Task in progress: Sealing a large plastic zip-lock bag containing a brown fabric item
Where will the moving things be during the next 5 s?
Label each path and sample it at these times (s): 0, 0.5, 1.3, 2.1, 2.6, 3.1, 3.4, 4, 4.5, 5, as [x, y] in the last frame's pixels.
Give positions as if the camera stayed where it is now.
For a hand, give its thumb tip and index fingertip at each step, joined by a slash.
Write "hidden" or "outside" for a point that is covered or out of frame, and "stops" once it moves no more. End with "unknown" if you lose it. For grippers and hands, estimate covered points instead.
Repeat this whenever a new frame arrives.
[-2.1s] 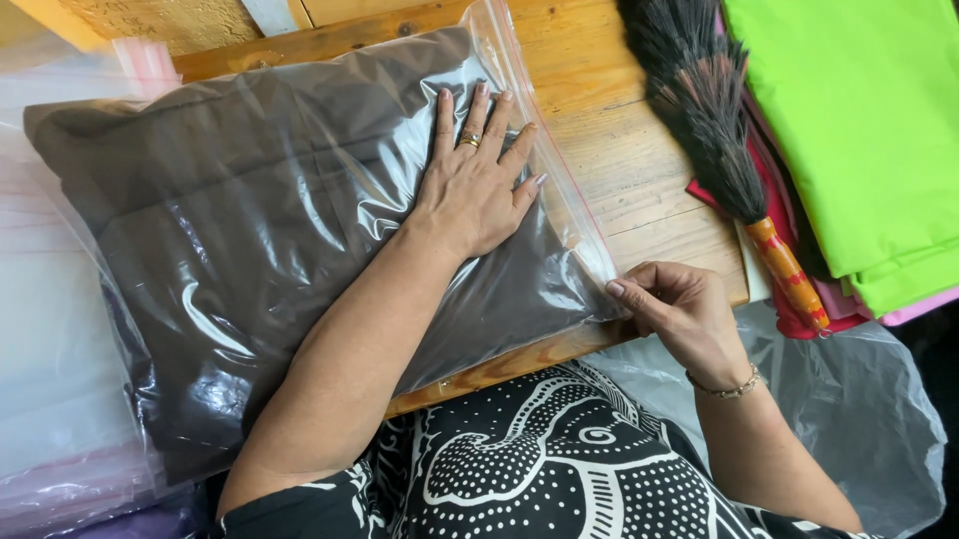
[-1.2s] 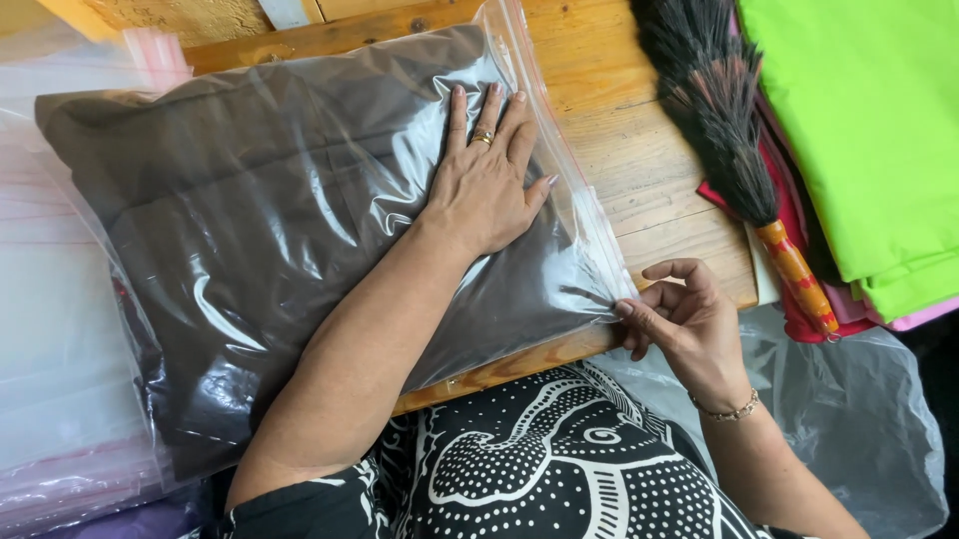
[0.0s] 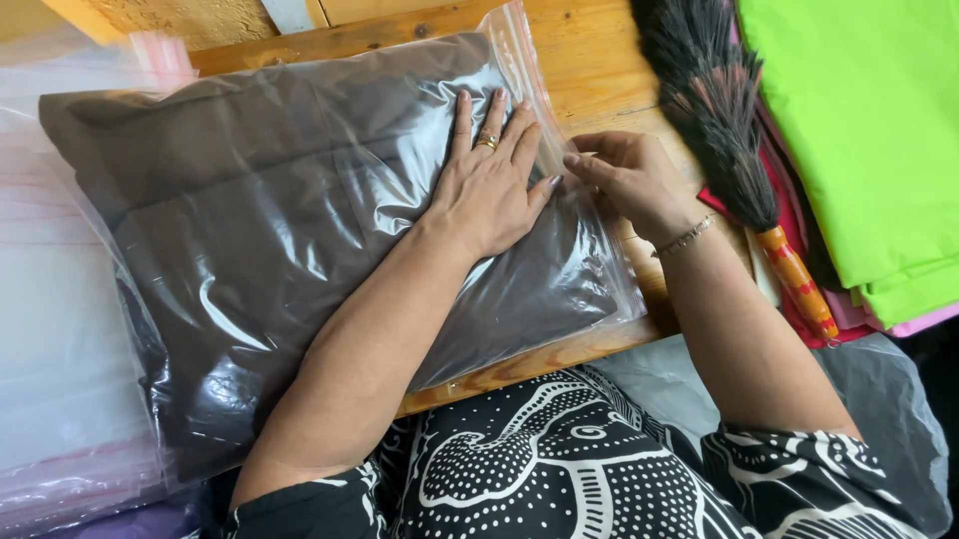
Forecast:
clear zip-lock bag with brown fabric: [339, 231] [347, 233] [346, 228] [345, 228] [344, 229] [342, 227] [343, 227] [357, 228] [377, 228] [369, 270]
left hand: [557, 179]/[537, 120] [565, 170]/[542, 86] [580, 178]/[554, 88] [577, 175]/[549, 84] [578, 174]/[551, 88] [579, 175]/[549, 89] [574, 170]/[544, 120] [534, 180]/[489, 138] [416, 203]/[337, 162] [535, 128]/[554, 107]
right hand: [566, 156]/[561, 153] [538, 117]/[543, 118] [536, 81]/[546, 107] [547, 141]/[557, 156] [539, 151]/[558, 149] [540, 147]/[562, 147] [542, 145]/[568, 143] [537, 141]/[565, 142] [541, 140]/[567, 145] [544, 159]/[571, 162]

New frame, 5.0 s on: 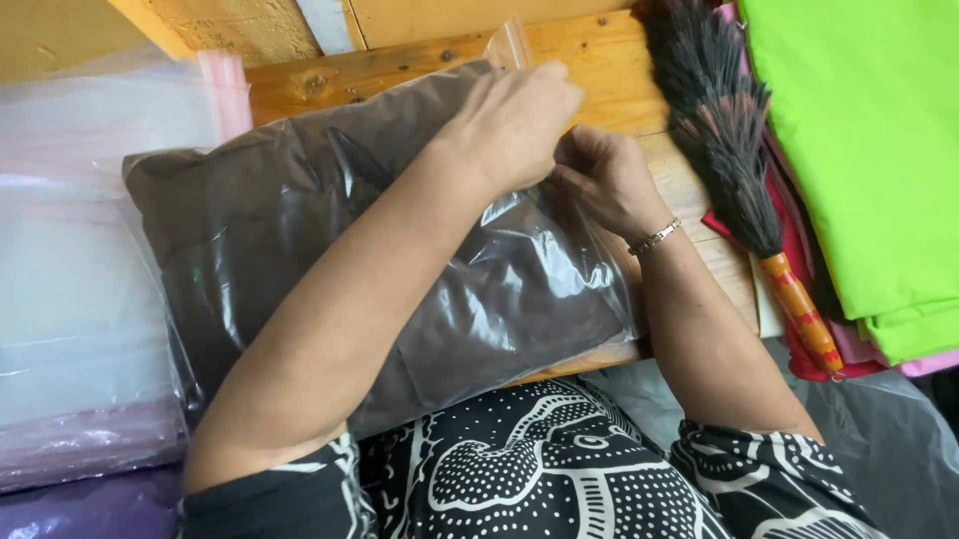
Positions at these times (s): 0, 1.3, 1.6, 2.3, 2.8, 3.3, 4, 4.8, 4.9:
clear zip-lock bag with brown fabric: [375, 262] [359, 266] [359, 266] [361, 268] [360, 267] [358, 266] [358, 263] [351, 258] [351, 257]
left hand: [536, 140]/[554, 121] [519, 121]/[517, 120] [523, 121]/[520, 119] [519, 118]/[523, 119] [513, 107]/[524, 117] [514, 109]/[521, 117] [533, 120]/[519, 119] [521, 116]/[476, 105] [521, 114]/[495, 115]
right hand: [546, 171]/[570, 174] [545, 173]/[576, 178] [550, 163]/[556, 178] [521, 129]/[535, 150] [531, 132]/[543, 137] [526, 133]/[540, 128] [536, 144]/[548, 149] [530, 153]/[532, 159] [531, 154]/[531, 164]

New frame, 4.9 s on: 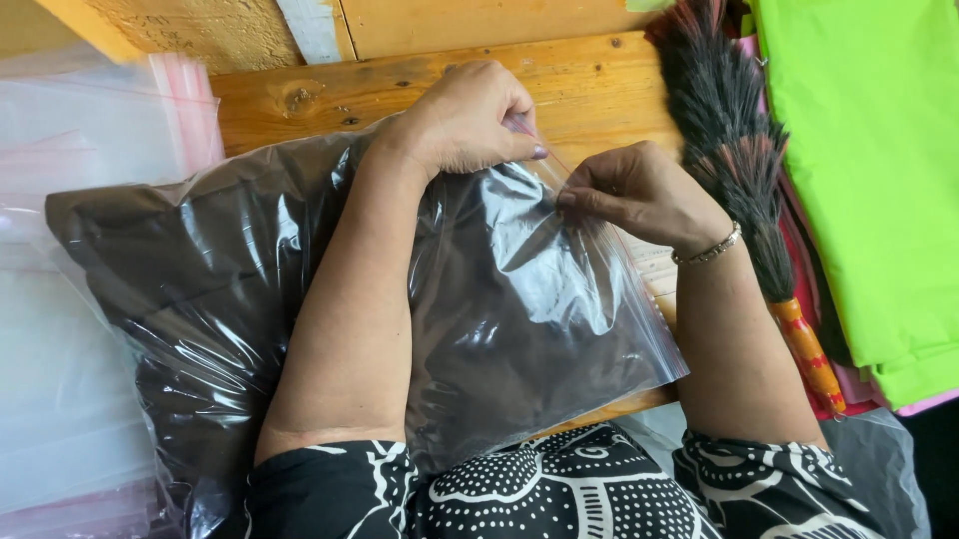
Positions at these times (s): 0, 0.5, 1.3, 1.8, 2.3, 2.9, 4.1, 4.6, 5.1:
clear zip-lock bag with brown fabric: [357, 316] [346, 313] [348, 314] [349, 314] [346, 315] [344, 316] [343, 312] stops
left hand: [545, 156]/[516, 157] [519, 136]/[490, 136] [518, 145]/[470, 138] [519, 147]/[465, 132] [521, 153]/[506, 157] [522, 150]/[512, 147] [514, 139]/[504, 140] [503, 132]/[486, 134] [512, 133]/[485, 129]
right hand: [560, 205]/[555, 212] [569, 204]/[574, 222] [564, 215]/[562, 233] [565, 215]/[569, 237] [574, 217]/[564, 235] [559, 185]/[546, 170] [562, 207]/[580, 225] [580, 228]/[574, 238] [568, 231]/[588, 248]

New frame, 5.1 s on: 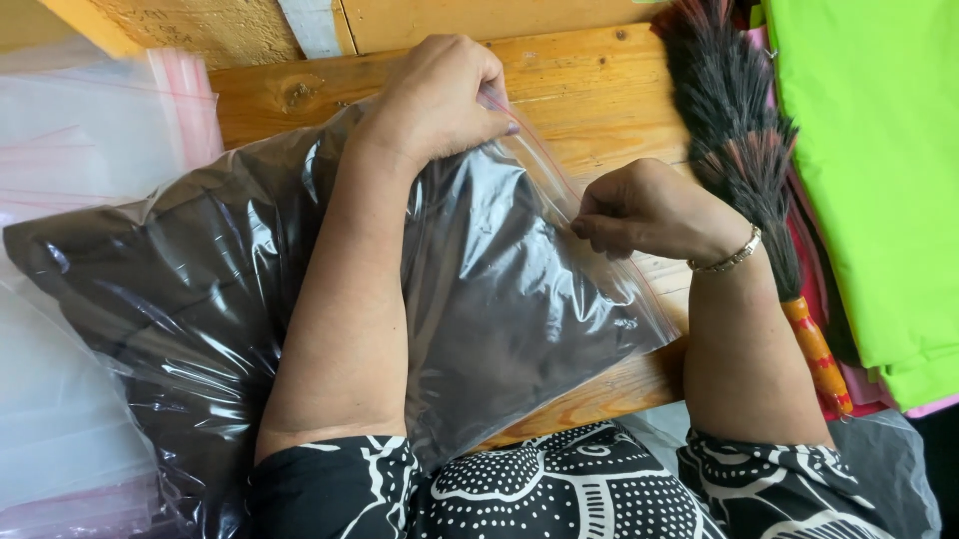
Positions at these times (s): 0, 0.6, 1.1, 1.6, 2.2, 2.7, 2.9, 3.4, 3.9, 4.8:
clear zip-lock bag with brown fabric: [339, 310] [358, 310] [402, 282] [371, 302] [187, 292] [195, 280] [194, 277] [187, 292] [196, 278] [263, 292]
left hand: [515, 130]/[488, 126] [567, 130]/[525, 46] [468, 313]/[413, 231] [322, 291]/[354, 311] [289, 321]/[281, 303] [511, 318]/[464, 292] [493, 304]/[462, 303] [469, 311]/[459, 313] [468, 328]/[459, 321] [459, 358]/[461, 301]
right hand: [572, 230]/[592, 247] [576, 217]/[603, 237] [600, 195]/[600, 194] [591, 211]/[589, 210] [446, 263]/[455, 234] [462, 252]/[466, 256] [463, 242]/[472, 260] [468, 282]/[472, 293] [481, 285]/[487, 287] [559, 270]/[554, 274]

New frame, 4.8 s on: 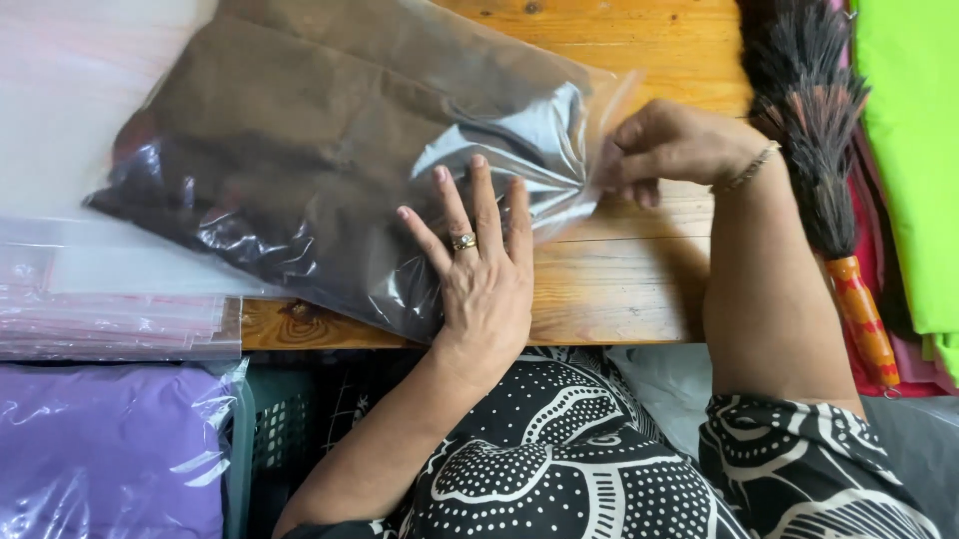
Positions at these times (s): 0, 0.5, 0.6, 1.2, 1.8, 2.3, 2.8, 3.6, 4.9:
clear zip-lock bag with brown fabric: [357, 147] [385, 128] [396, 122] [593, 84] [561, 121] [551, 135] [549, 143] [554, 150] [550, 156]
left hand: [508, 239]/[519, 179] [517, 281]/[546, 249] [519, 286]/[548, 251] [514, 221]/[529, 209] [469, 265]/[443, 200] [436, 282]/[400, 233] [397, 288]/[409, 273] [414, 279]/[400, 264] [392, 281]/[394, 283]
right hand: [610, 182]/[604, 190] [547, 94]/[576, 30] [522, 118]/[575, 10] [691, 101]/[760, 28] [563, 322]/[561, 249] [557, 286]/[555, 272] [551, 271]/[553, 253] [609, 284]/[605, 284] [614, 288]/[595, 286]

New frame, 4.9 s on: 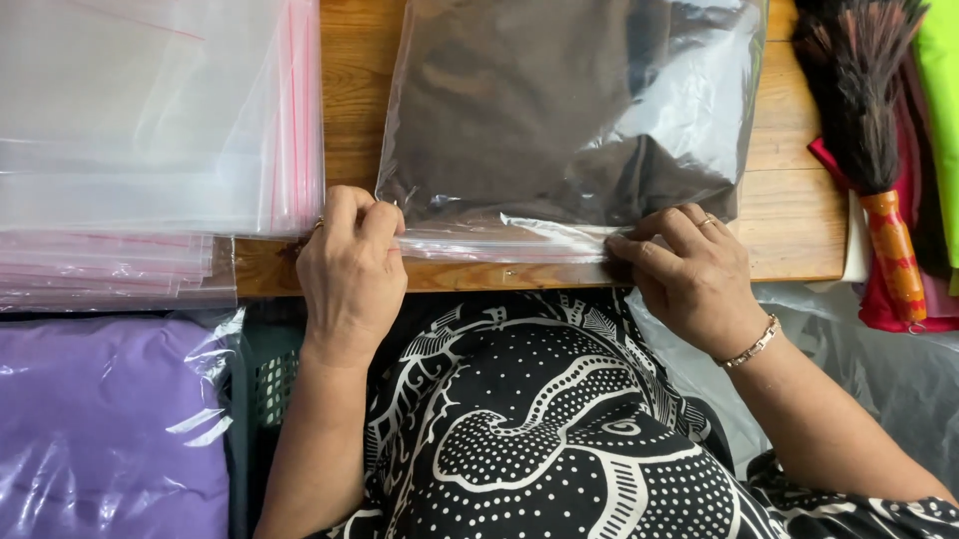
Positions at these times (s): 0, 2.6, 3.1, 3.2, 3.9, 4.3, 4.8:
clear zip-lock bag with brown fabric: [577, 90] [610, 57] [615, 81] [617, 84] [611, 87] [608, 91] [603, 96]
left hand: [387, 233]/[390, 236] [538, 194]/[510, 72] [601, 263]/[588, 225] [598, 264]/[587, 220] [588, 239]/[577, 216] [587, 235]/[580, 241] [564, 239]/[570, 240]

